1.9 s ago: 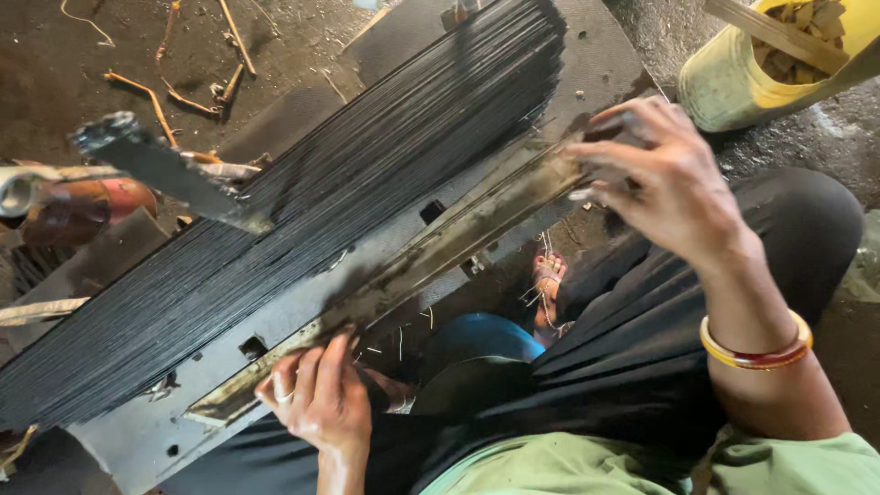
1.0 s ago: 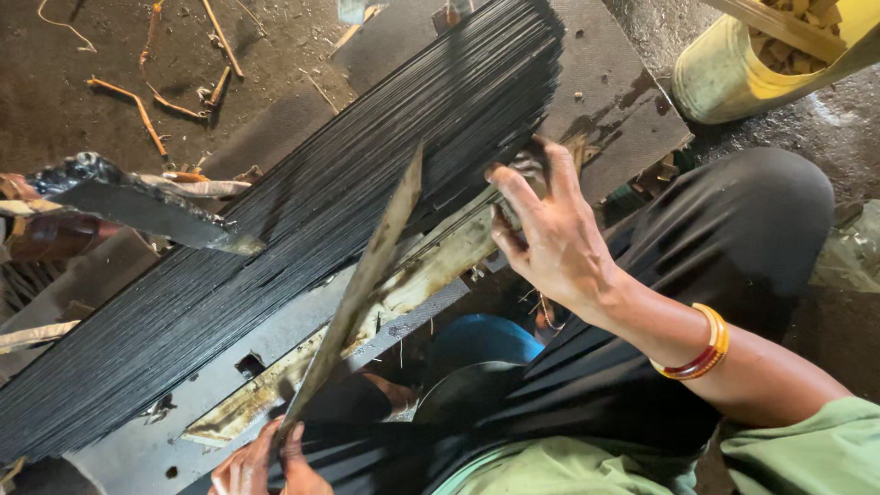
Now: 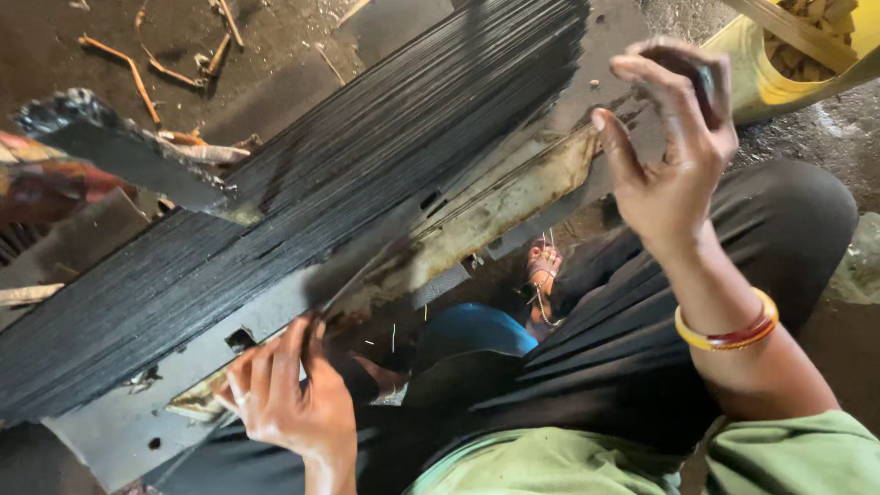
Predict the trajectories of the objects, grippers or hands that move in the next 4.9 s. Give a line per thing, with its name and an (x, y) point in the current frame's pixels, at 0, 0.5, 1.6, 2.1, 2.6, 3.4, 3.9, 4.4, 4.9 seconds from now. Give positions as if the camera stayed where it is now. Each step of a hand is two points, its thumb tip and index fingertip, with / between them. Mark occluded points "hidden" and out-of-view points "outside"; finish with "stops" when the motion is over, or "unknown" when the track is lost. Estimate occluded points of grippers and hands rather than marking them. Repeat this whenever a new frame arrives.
long thin steel lamination strip: (369, 267) (382, 247) (384, 239) (319, 252) (277, 282) (294, 281) (304, 264) (334, 242) (328, 244)
left hand: (320, 321)/(302, 319) (307, 294)/(296, 292) (292, 286)/(273, 275) (284, 276)/(264, 270) (284, 283)/(254, 269) (288, 287)/(265, 278) (290, 280)/(277, 273) (224, 334)/(205, 335) (210, 338)/(200, 337)
right hand: (593, 107)/(609, 78) (618, 100)/(576, 93) (624, 97)/(599, 82) (488, 138)/(477, 101) (317, 196)/(315, 167) (391, 218)/(391, 231) (381, 77)/(389, 39) (495, 152)/(489, 156) (523, 115)/(513, 142)

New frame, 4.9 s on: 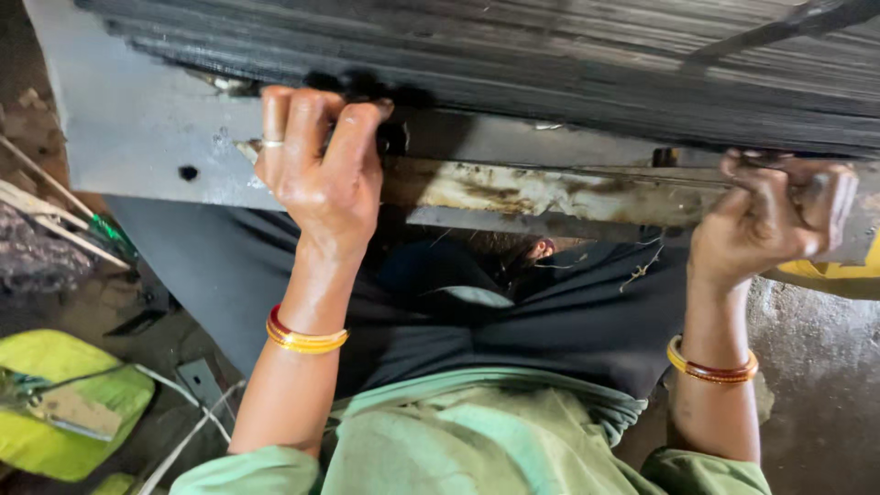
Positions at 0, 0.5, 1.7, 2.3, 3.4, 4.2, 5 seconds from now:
long thin steel lamination strip: (536, 190) (549, 181) (525, 171) (526, 148) (525, 149) (528, 163) (525, 141)
left hand: (372, 117)/(383, 110) (519, 214)/(531, 152) (400, 149)/(379, 125) (235, 74)/(164, 63) (193, 89)/(146, 62) (238, 67)/(168, 45) (207, 70)/(173, 66)
right hand: (760, 150)/(731, 164) (617, 207)/(630, 174) (587, 182)/(589, 174) (578, 201)/(584, 187) (554, 200)/(565, 185) (566, 218)/(577, 205) (547, 178)/(564, 162)

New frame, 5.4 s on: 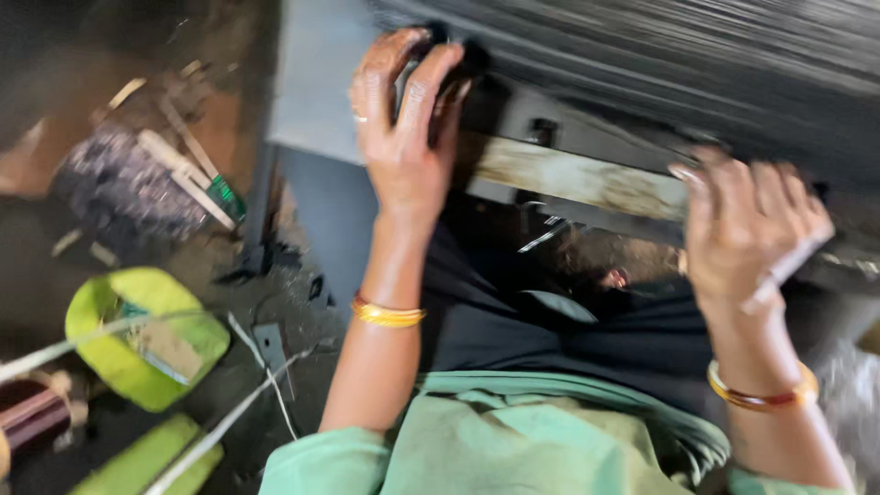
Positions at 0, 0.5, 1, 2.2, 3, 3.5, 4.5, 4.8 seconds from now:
long thin steel lamination strip: (646, 144) (698, 142) (689, 141) (729, 152) (704, 148) hidden hidden hidden
long thin steel lamination strip: (639, 191) (639, 191) (639, 191) (639, 191) (639, 191) (685, 204) (675, 205) (698, 217)
left hand: (452, 80)/(439, 52) (439, 76)/(437, 88) (459, 70)/(443, 86) (670, 134)/(677, 128) (554, 115)/(554, 124) (639, 225)/(660, 152) (602, 207)/(661, 188) (617, 208)/(631, 206)
right hand: (690, 181)/(710, 175) (798, 181)/(799, 183) (805, 187)/(798, 197) (792, 170)/(801, 185) (801, 194)/(799, 212) (690, 233)/(727, 187) (754, 260)/(761, 213) outside

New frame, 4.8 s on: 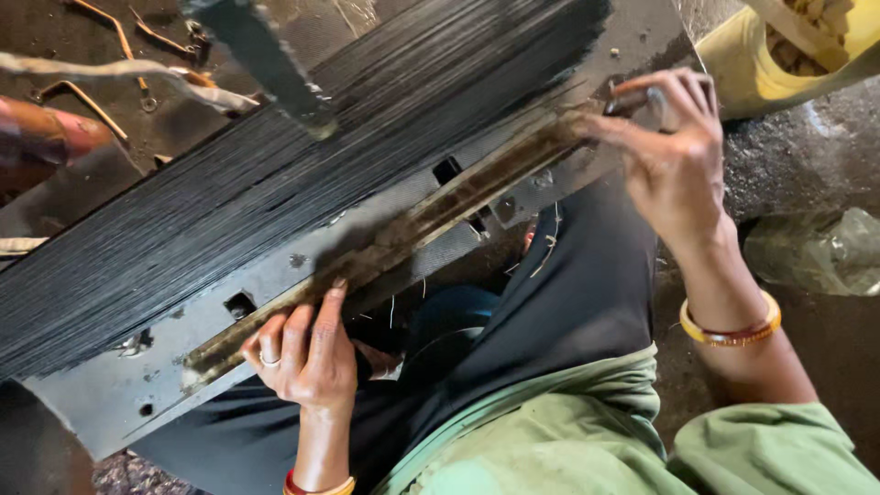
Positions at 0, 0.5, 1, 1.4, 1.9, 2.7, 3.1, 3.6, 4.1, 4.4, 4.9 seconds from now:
long thin steel lamination strip: (419, 224) (384, 217) (382, 213) (395, 215) (356, 205) (359, 195) (329, 211) (348, 210) (358, 209) hidden hidden
left hand: (334, 292)/(334, 287) (316, 282)/(310, 268) (312, 271)/(314, 245) (331, 284)/(331, 249) (286, 249)/(278, 241) (279, 241)/(268, 241) (220, 289)/(207, 286) (219, 289)/(217, 299) (217, 290)/(214, 294) (290, 286)/(258, 266) (347, 290)/(323, 254)
right hand: (613, 124)/(587, 127) (639, 74)/(602, 62) (642, 50)/(615, 47) (659, 45)/(633, 35) (639, 73)/(621, 51) (625, 68)/(604, 43) (551, 94)/(537, 100) (556, 84)/(554, 107) (552, 98)/(562, 112) (461, 167)/(448, 160) (424, 234)/(398, 210)

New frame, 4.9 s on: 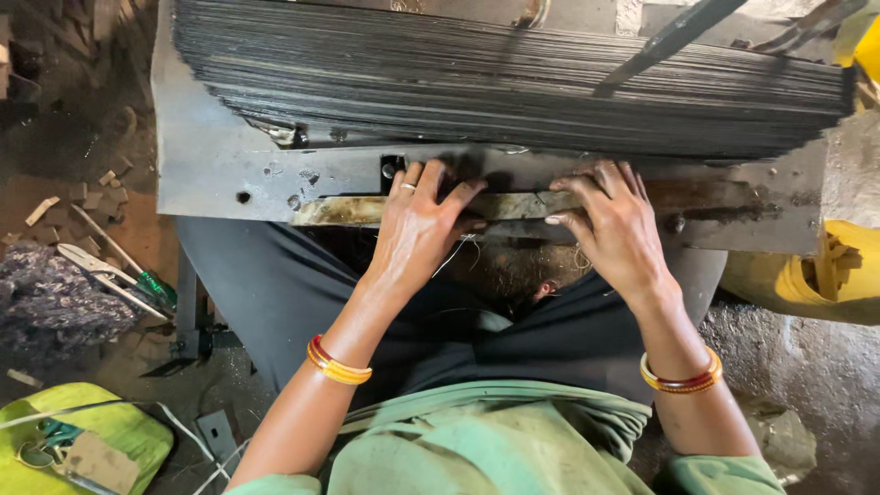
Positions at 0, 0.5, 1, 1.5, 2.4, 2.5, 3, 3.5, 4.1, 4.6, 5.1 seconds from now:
notched steel lamination strip: (529, 205) (525, 215) (532, 215) (537, 221) (540, 177) (537, 168) (554, 182) (536, 174) (522, 169) (536, 168) (522, 169)
left hand: (468, 221)/(478, 181) (478, 233)/(474, 190) (511, 241)/(505, 187) (513, 226)/(526, 193) (499, 194)/(506, 169) (482, 188)/(488, 155) (330, 158)/(297, 113) (330, 152)/(274, 103) (267, 133)/(233, 102) (293, 124)/(263, 109) (266, 126)/(230, 113)
right hand: (557, 218)/(558, 187) (545, 235)/(555, 198) (549, 227)/(550, 192) (562, 234)/(565, 205) (544, 190)/(554, 175) (540, 188)/(549, 174) (580, 191)/(590, 178) (556, 186)/(568, 174) (534, 187)/(547, 178) (542, 187)/(556, 180) (533, 186)/(549, 182)

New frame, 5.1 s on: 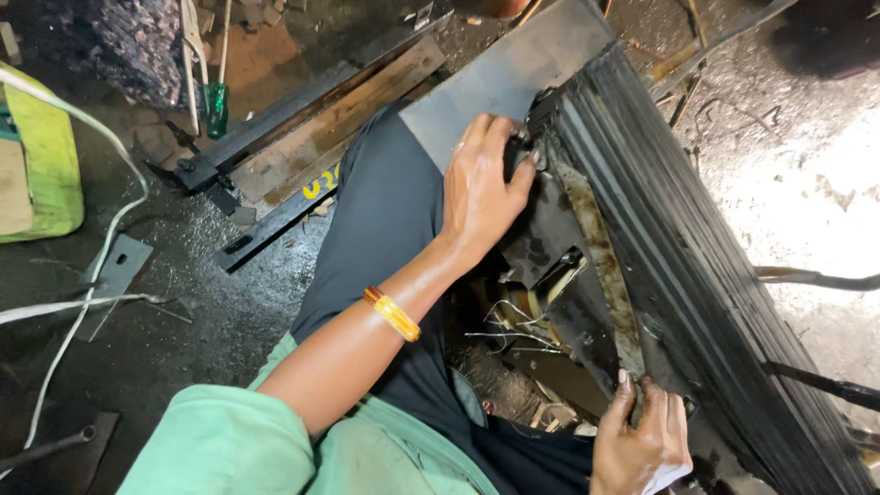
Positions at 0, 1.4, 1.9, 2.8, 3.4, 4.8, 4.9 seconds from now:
notched steel lamination strip: (630, 355) (621, 311) (647, 386) (667, 391) (679, 386) (671, 386) (671, 387)
left hand: (525, 161)/(515, 130) (522, 161)/(513, 143) (632, 431)/(663, 432) (674, 429)/(693, 433) (684, 426)/(703, 430) (687, 432)/(710, 441) (688, 432)/(710, 441)
right hand: (629, 374)/(641, 383) (613, 344)/(636, 338) outside (705, 490)/outside outside (723, 484)/outside (730, 485)/outside

